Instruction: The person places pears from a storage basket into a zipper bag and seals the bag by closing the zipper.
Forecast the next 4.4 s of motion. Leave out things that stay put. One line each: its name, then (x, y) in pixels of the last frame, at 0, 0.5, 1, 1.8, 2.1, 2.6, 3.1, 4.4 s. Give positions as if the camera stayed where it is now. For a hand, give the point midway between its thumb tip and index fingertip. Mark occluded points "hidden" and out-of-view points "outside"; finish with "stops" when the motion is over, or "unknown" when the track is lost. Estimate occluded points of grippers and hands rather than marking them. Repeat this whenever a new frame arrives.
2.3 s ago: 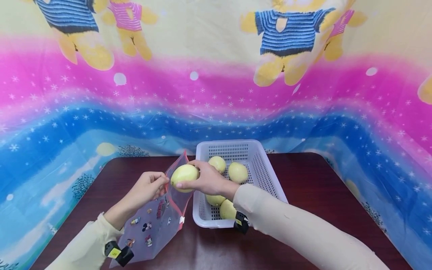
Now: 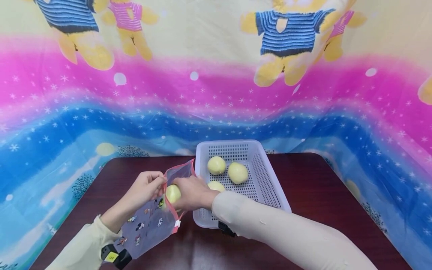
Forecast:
clear zipper bag with pink trim: (153, 216) (152, 215) (153, 213) (159, 210) stops
pale yellow pear: (173, 194) (172, 196) (162, 204) stops
right hand: (173, 200) (171, 200) (166, 195) (192, 172) (202, 170) (214, 172) (217, 175) (217, 183)

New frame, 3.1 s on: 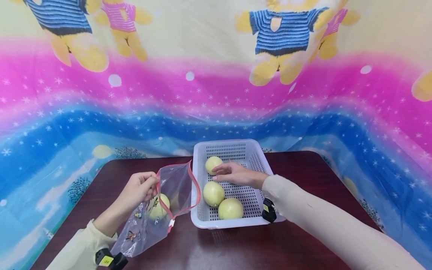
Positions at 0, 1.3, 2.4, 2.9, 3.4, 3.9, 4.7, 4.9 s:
pale yellow pear: (213, 194) (213, 194) (214, 193) (215, 191) (216, 185) (217, 175) (220, 167) (220, 166)
right hand: (214, 176) (214, 183) (213, 191) (213, 190) (215, 184) (215, 174) (218, 166) (218, 165)

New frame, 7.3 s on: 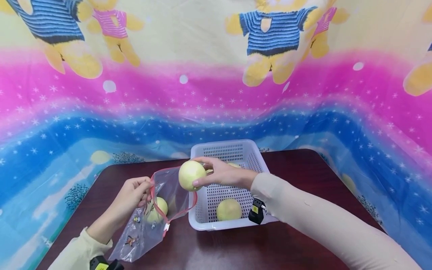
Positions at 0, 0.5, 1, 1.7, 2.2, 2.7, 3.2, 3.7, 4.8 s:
pale yellow pear: (157, 210) (157, 210) (157, 210) (157, 210) (157, 210) (157, 210) (157, 210) (157, 210) (154, 223)
pale yellow pear: (192, 175) (183, 183) (178, 188) (175, 189) (173, 191) (169, 195) (164, 201) (161, 204) (154, 200)
right hand: (192, 173) (185, 178) (178, 186) (175, 187) (172, 189) (167, 194) (163, 202) (160, 207) (162, 197)

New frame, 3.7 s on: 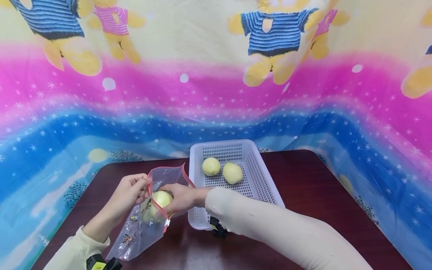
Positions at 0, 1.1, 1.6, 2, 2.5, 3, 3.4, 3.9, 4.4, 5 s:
pale yellow pear: (151, 214) (154, 222) (152, 223) stops
pale yellow pear: (161, 203) (153, 199) (151, 199) stops
left hand: (152, 186) (146, 186) (141, 184) (138, 182) stops
right hand: (159, 206) (162, 196) (175, 179) (189, 169) (203, 160) (216, 156) (224, 155) (226, 155) (228, 157) (229, 161)

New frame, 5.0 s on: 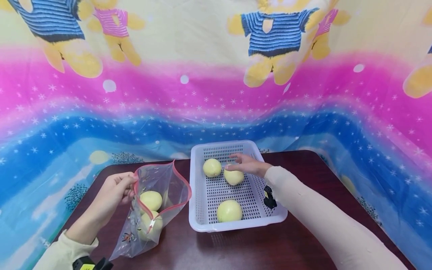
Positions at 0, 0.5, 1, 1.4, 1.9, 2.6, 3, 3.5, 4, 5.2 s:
right hand: (230, 162) (230, 164) (231, 165) (233, 167) (233, 174) (232, 176) (232, 176) (232, 170) (230, 167) (227, 167)

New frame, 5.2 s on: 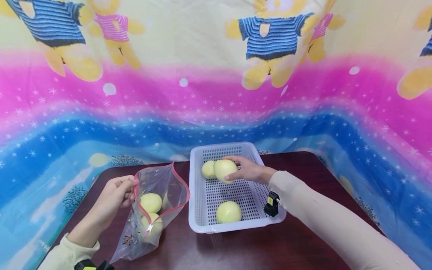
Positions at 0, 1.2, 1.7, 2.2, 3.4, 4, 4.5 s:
pale yellow pear: (226, 171) (223, 168) (221, 169) (217, 169) (199, 175) (191, 178) (181, 181)
right hand: (226, 169) (223, 165) (221, 166) (217, 168) (199, 173) (191, 177) (180, 179)

